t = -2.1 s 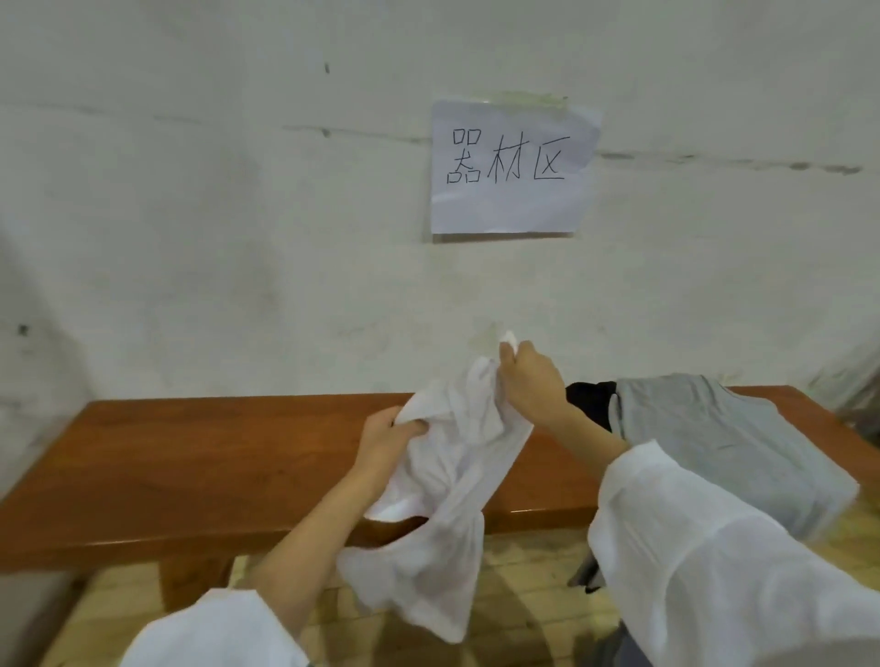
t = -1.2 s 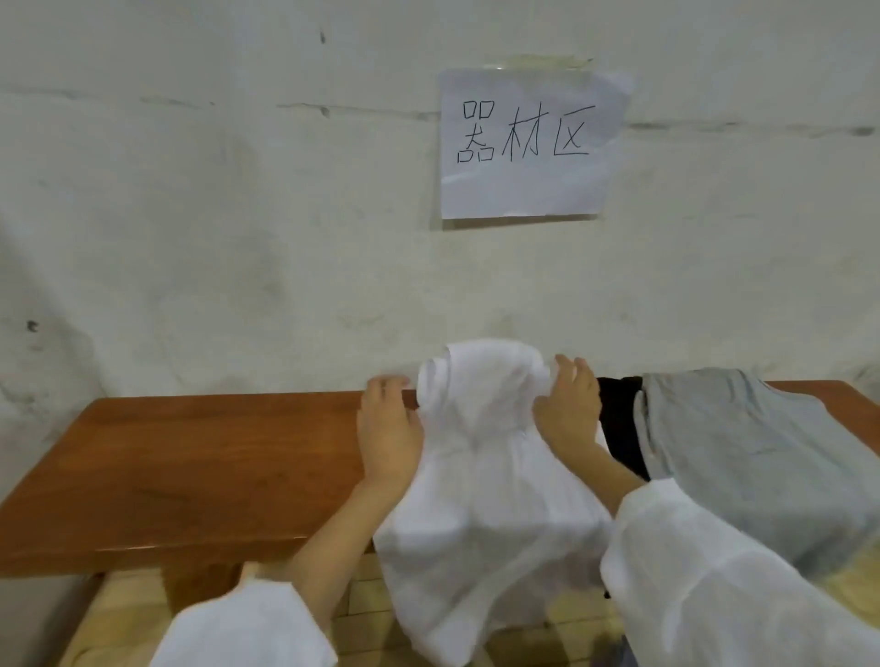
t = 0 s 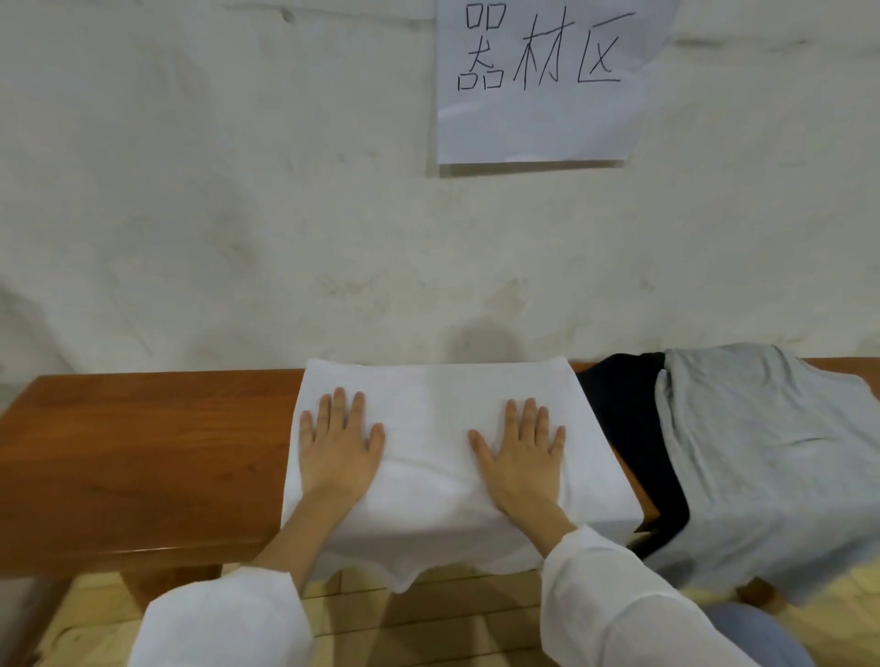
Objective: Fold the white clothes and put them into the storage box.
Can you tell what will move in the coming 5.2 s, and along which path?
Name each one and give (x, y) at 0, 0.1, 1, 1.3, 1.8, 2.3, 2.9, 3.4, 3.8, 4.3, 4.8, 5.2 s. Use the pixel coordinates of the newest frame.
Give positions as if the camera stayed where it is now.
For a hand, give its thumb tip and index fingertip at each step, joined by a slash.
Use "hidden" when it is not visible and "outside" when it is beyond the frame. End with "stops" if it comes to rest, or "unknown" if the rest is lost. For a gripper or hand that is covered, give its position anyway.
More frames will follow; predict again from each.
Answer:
white tank top: (443, 461) (439, 465) (443, 487) (442, 475) (433, 466) (436, 473) (450, 513) (455, 517) (460, 494) (447, 456) (442, 460) (439, 465)
left hand: (376, 420)/(355, 384) (373, 434)/(351, 396) (396, 542)/(397, 545) (342, 571)/(352, 584) (330, 603)/(319, 579) (317, 597)/(306, 619) (327, 599)/(316, 580) (309, 533)/(299, 561) (213, 435)/(231, 448) (275, 372)/(276, 397) (388, 443)/(363, 409) (369, 478)/(375, 469)
right hand: (476, 429)/(517, 397) (478, 442)/(518, 408) (490, 546)/(497, 553) (543, 570)/(551, 599) (552, 582)/(558, 578) (580, 615)/(584, 622) (617, 579)/(600, 571) (640, 505)/(638, 501) (683, 432)/(675, 441) (601, 377)/(604, 392) (508, 456)/(521, 415) (512, 469)/(508, 440)

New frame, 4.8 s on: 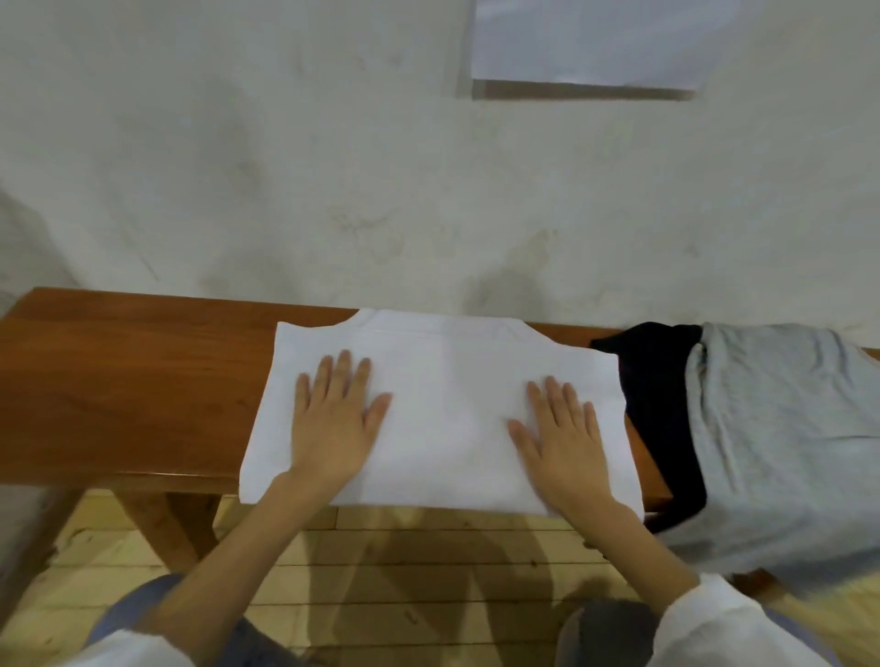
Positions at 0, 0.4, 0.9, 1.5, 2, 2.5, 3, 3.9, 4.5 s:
white tank top: (443, 415) (439, 420) (441, 423) (441, 428) (441, 471) (452, 541) (446, 442) (437, 412) (448, 422)
left hand: (386, 391)/(364, 354) (361, 427)/(369, 417) (342, 504)/(347, 498) (284, 486)/(297, 478) (156, 465)/(218, 468) (71, 495)/(148, 487) (195, 346)/(236, 343) (415, 403)/(403, 368) (437, 424)/(426, 397)
right hand: (514, 420)/(533, 377) (517, 433)/(516, 402) (546, 484)/(508, 503) (553, 492)/(535, 495) (701, 499)/(650, 493) (814, 546)/(745, 560) (676, 356)/(612, 392) (466, 426)/(483, 397) (468, 446)/(496, 387)

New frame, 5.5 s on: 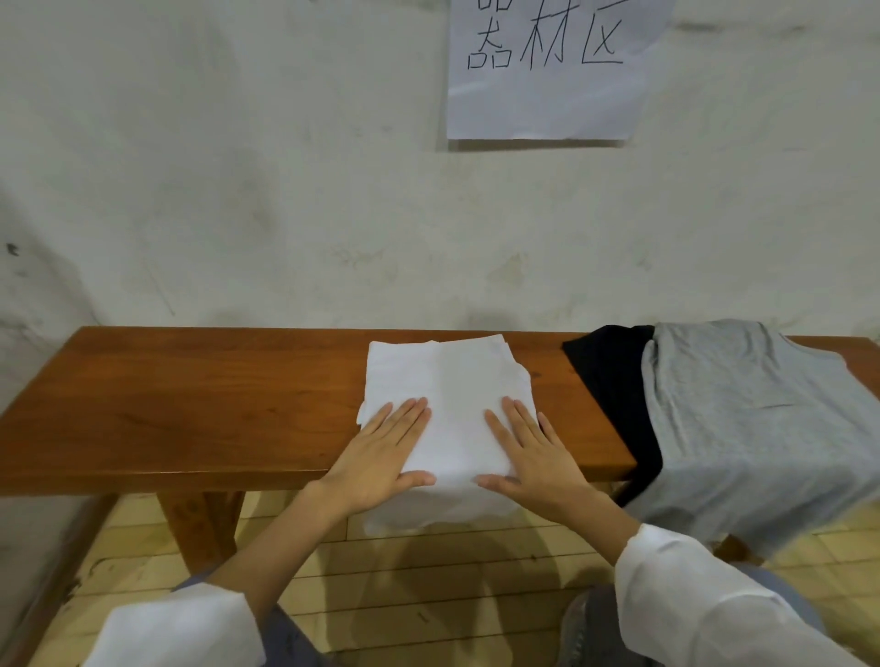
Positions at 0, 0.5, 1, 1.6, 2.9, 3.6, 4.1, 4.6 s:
white tank top: (447, 429) (449, 436) (463, 466) (453, 313) (447, 418) (447, 409) (444, 412) (448, 418)
left hand: (434, 470)/(421, 412) (433, 469)/(434, 433) (406, 411)/(418, 405) (376, 311)/(386, 305) (369, 356)/(377, 340) (443, 381)/(424, 341) (431, 391)/(410, 372) (395, 404)/(369, 401)
right hand: (476, 471)/(489, 404) (491, 471)/(490, 426) (526, 442)/(535, 456) (539, 333)/(514, 312) (473, 366)/(485, 360) (469, 369)/(485, 341) (454, 405)/(481, 372) (513, 408)/(530, 414)

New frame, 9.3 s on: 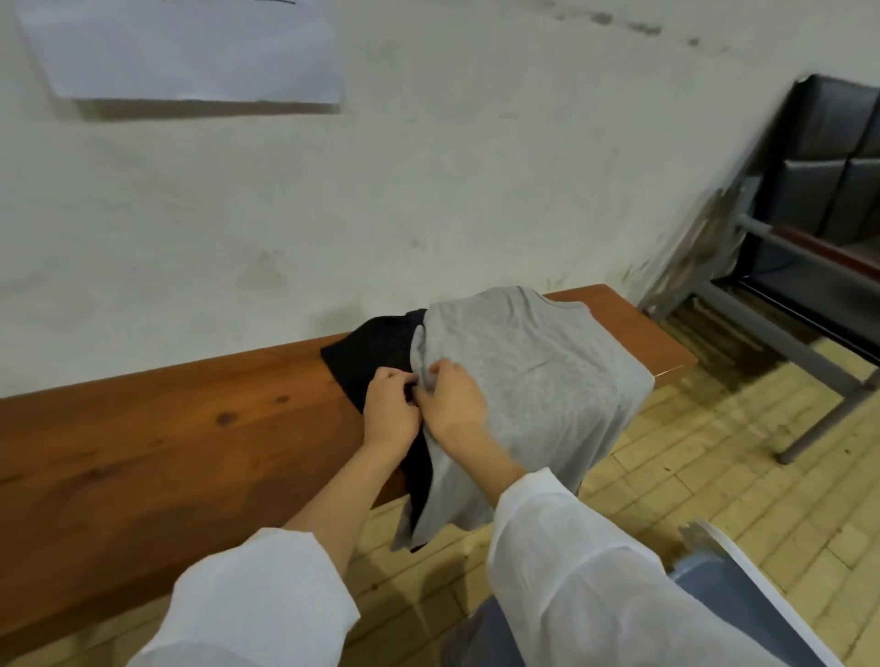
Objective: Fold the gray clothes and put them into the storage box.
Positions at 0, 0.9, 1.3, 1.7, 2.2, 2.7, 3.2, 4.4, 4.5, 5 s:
gray tank top: (520, 392) (454, 430) (402, 433) (220, 495) (222, 499) (232, 500) (254, 485) (227, 491) (216, 494) (208, 502)
left hand: (409, 392)/(415, 374) (406, 396)/(418, 380) (299, 406)/(323, 366) outside/(6, 403) (67, 495)/(54, 416) (81, 432)/(63, 395) (86, 492)/(71, 446) outside outside outside
right hand: (419, 378)/(431, 373) (376, 462)/(371, 467) (408, 434)/(423, 391) (129, 527)/(152, 494) (113, 514)/(207, 428) (149, 432)/(198, 372) (228, 422)/(272, 381) (227, 424)/(267, 381) (227, 425)/(267, 381) (226, 420)/(262, 375)

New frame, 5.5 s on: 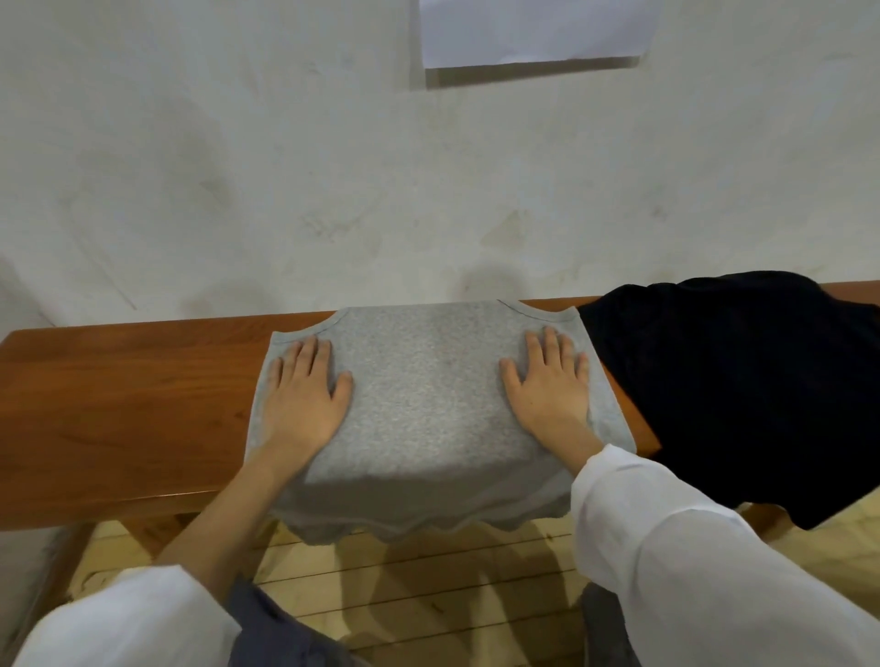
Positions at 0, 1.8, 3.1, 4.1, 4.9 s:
gray tank top: (433, 419) (434, 411) (438, 475) (431, 402) (431, 407)
left hand: (345, 369)/(323, 337) (311, 546)/(305, 542) (236, 455)/(246, 462) (258, 328)/(254, 339) (366, 439)/(373, 420)
right hand: (508, 359)/(533, 328) (549, 543)/(552, 546) (657, 465)/(648, 457) (579, 322)/(588, 332) (500, 414)/(498, 398)

